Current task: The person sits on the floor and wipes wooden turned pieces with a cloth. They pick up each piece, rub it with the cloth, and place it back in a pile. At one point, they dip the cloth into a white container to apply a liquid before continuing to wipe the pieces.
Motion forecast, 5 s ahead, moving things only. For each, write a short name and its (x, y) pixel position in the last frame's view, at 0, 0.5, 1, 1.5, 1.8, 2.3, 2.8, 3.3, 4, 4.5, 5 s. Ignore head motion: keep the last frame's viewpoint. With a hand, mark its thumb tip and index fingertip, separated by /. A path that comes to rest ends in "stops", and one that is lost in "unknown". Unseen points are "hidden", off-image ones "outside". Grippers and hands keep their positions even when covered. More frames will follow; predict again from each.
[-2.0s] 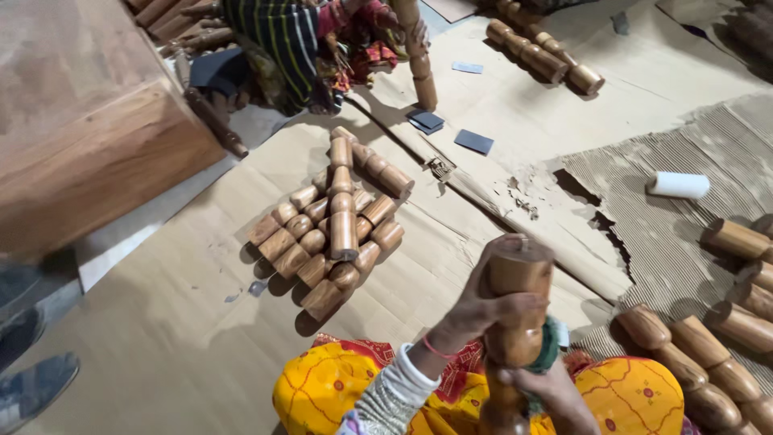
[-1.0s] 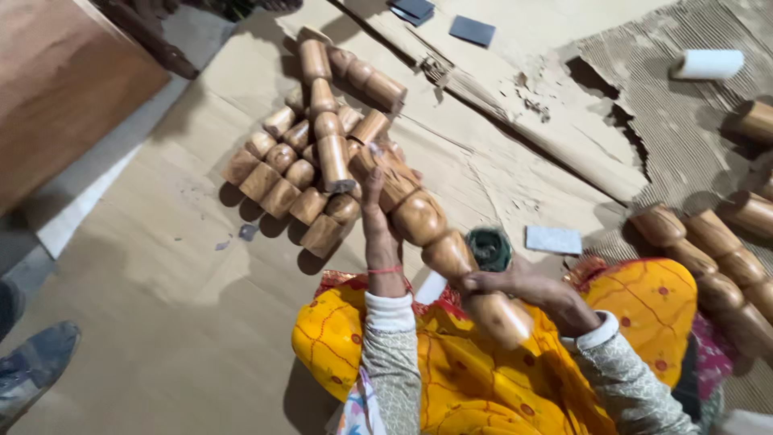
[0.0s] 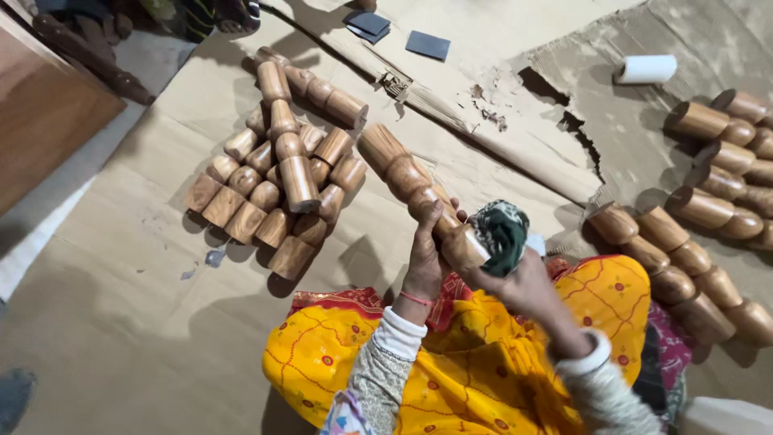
turned wooden leg: (429, 203) (430, 227) (425, 233) (411, 217) (423, 236) (418, 219) (424, 231) (415, 226) stops
green patterned cloth: (500, 236) (458, 272) (486, 261) (420, 228) (510, 212) (423, 243) (454, 266) (437, 262) (438, 249) stops
left hand: (428, 197)/(454, 195) (413, 217)/(449, 216) (419, 226)/(439, 215) (446, 257)/(445, 231) (453, 254)/(452, 235) (414, 254)/(437, 238) (415, 226)/(432, 213) (417, 229)/(436, 217) (414, 242)/(437, 233) (414, 235)/(439, 226) (413, 227)/(441, 219)
right hand: (465, 274)/(473, 246) (468, 293)/(462, 273) (478, 287)/(485, 256) (415, 236)/(432, 209) (510, 199)/(510, 182) (415, 261)/(418, 226) (459, 303)/(453, 283) (445, 290)/(449, 251) (459, 305)/(446, 275) (458, 305)/(446, 274) (463, 298)/(450, 266)

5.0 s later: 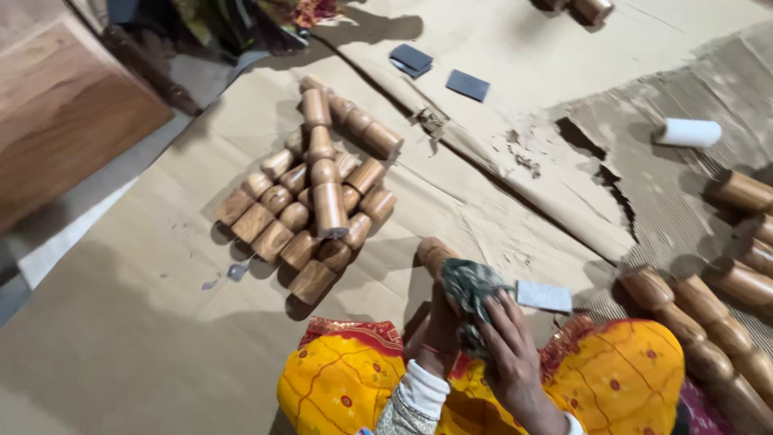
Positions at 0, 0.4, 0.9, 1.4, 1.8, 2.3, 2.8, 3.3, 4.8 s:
turned wooden leg: (443, 266) (439, 269) (438, 268) (442, 270) (465, 293) (478, 279) (527, 318) (570, 294) (748, 355)
green patterned cloth: (473, 296) (467, 282) (470, 285) (468, 292) (562, 297) (503, 317) (540, 377) (562, 350) (757, 375)
left hand: (441, 269)/(471, 264) (447, 262)/(480, 257) (435, 263)/(477, 255) (444, 271)/(469, 266) (445, 272)/(468, 276) (488, 281)/(502, 279) (528, 348)/(548, 320) (560, 402)/(523, 334) (490, 316)/(500, 319)
right hand: (490, 353)/(481, 319) (482, 317)/(469, 284) (478, 323)/(473, 295) (478, 347)/(470, 322) (584, 292)/(576, 274) (495, 362)/(509, 314) (540, 373)/(511, 340) (563, 356)/(555, 326) outside/(765, 337)

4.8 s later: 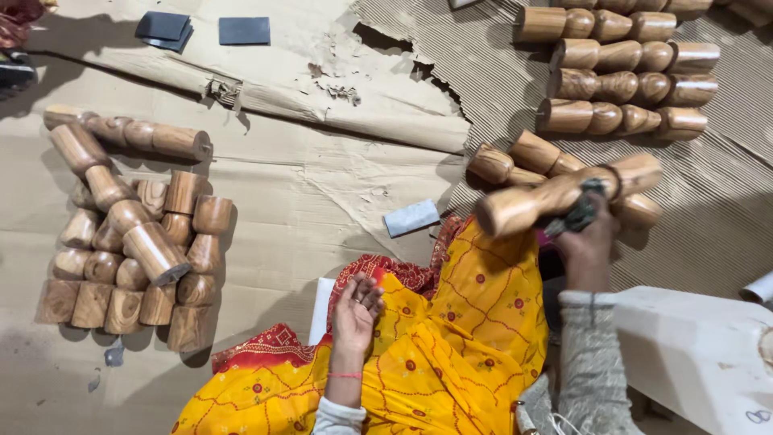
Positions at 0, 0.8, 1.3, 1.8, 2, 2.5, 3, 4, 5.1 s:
turned wooden leg: (568, 196) hidden hidden (597, 140) stops
turned wooden leg: (120, 203) (120, 203) (116, 203) (185, 183) (296, 175) (333, 218) stops
green patterned cloth: (577, 210) (477, 220) (460, 217) (451, 219) (465, 214) (689, 277) outside (756, 296) (739, 246)
white plastic jug: (694, 360) (694, 360) (694, 360) (694, 360) (694, 360) (694, 360) (716, 366) (697, 360) (705, 333)
left hand: (353, 277)/(366, 272) (201, 291)/(188, 290) (165, 242)/(117, 263) (182, 283)/(166, 245) (259, 264)/(252, 231) (288, 257)/(268, 226) (293, 253)/(287, 235) (538, 331)/(549, 319) outside
right hand: (592, 180)/(576, 172) (499, 206)/(458, 191) (475, 203)/(442, 184) (464, 195)/(427, 187) (475, 194)/(453, 190) (660, 281)/(703, 287) outside (741, 301)/outside (732, 253)/(723, 230)

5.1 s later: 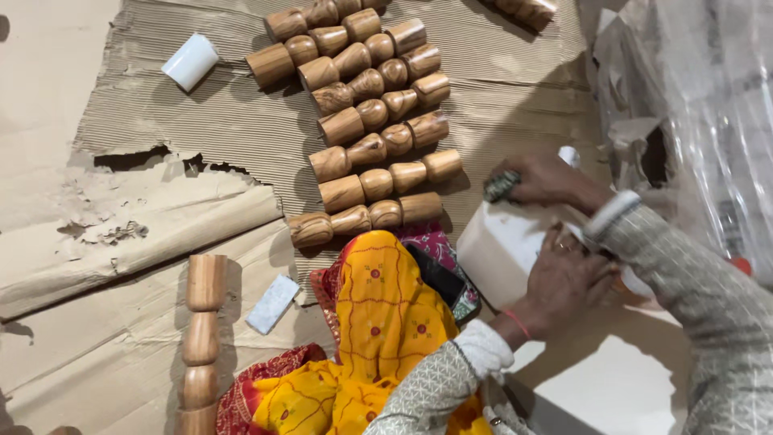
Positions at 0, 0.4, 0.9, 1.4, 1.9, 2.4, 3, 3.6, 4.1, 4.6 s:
turned wooden leg: (202, 360) (202, 360) (202, 360) (202, 360) (202, 360) (214, 338) (214, 343) (194, 360) (209, 350) (233, 341)
green patterned cloth: (501, 185) (485, 151) (440, 105) (535, 204) (531, 186) (308, 236) outside outside (100, 412) (166, 348)
white plastic jug: (531, 254) (520, 216) (489, 187) (540, 272) (549, 293) (459, 289) stops
left hand: (613, 277)/(608, 268) (589, 214)/(586, 203) (515, 136)/(515, 128) (612, 328)/(621, 313) (559, 347)/(573, 309) (207, 402)/(156, 393) outside outside outside outside
right hand: (500, 194)/(486, 178) (493, 159)/(477, 148) (434, 107)/(439, 117) (529, 210)/(515, 207) (553, 137)/(493, 167) (280, 213)/(278, 231) outside outside (87, 415)/(111, 404) (177, 369)/(152, 367)

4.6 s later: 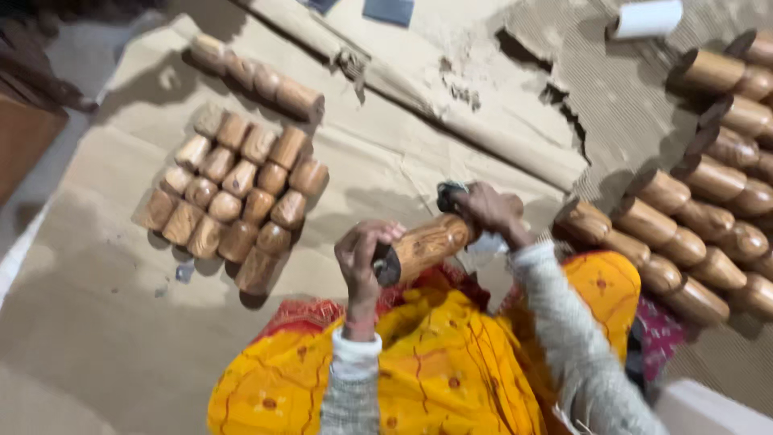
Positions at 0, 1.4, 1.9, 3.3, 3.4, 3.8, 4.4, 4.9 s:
turned wooden leg: (453, 232) (440, 243) (441, 245) (476, 247) (482, 244) (500, 249) (516, 215) (501, 194)
green patterned cloth: (452, 197) (463, 192) (506, 218) (458, 238) (470, 282) (522, 246) (551, 242) (519, 225)
left hand: (372, 232)/(386, 239) (346, 258)/(350, 256) (350, 256)/(353, 256) (411, 243)/(406, 205) (419, 227)/(431, 198) (462, 244)/(483, 230) (472, 226)/(492, 223) (524, 245)/(455, 189)
right hand: (443, 215)/(433, 198) (460, 190)/(466, 195) (504, 220)/(514, 198) (459, 240)/(451, 222) (464, 288)/(464, 250) (516, 259)/(523, 195) (532, 245)/(536, 221) (519, 239)/(517, 201)

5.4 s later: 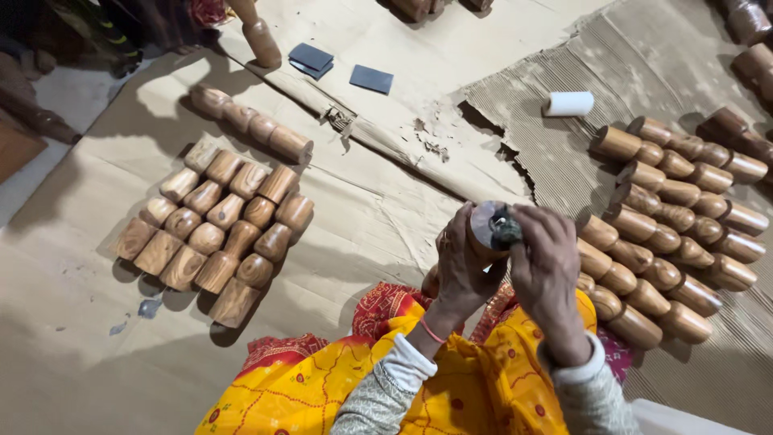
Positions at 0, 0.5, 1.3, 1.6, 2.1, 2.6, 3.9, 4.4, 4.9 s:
turned wooden leg: (481, 242) (469, 262) (480, 250) (492, 263) (479, 243) (470, 260) (491, 247) (513, 245) (530, 241)
green patterned cloth: (505, 226) (537, 250) (588, 289) (516, 247) (510, 258) (449, 226) (469, 241) (490, 220) (497, 222)
left hand: (509, 255)/(466, 206) (530, 278)/(509, 240) (504, 261)/(460, 217) (527, 283)/(492, 237) (491, 263)/(462, 206) (507, 289)/(430, 192) (475, 259)/(469, 247) (517, 237)/(519, 222) (543, 255)/(536, 229)
right hand: (518, 236)/(515, 208) (487, 203)/(485, 191) (592, 288)/(584, 259) (536, 261)/(506, 253) (488, 244)/(499, 227) (466, 231)/(459, 214) (526, 210)/(520, 188) (582, 218)/(576, 200) (610, 208)/(604, 193)

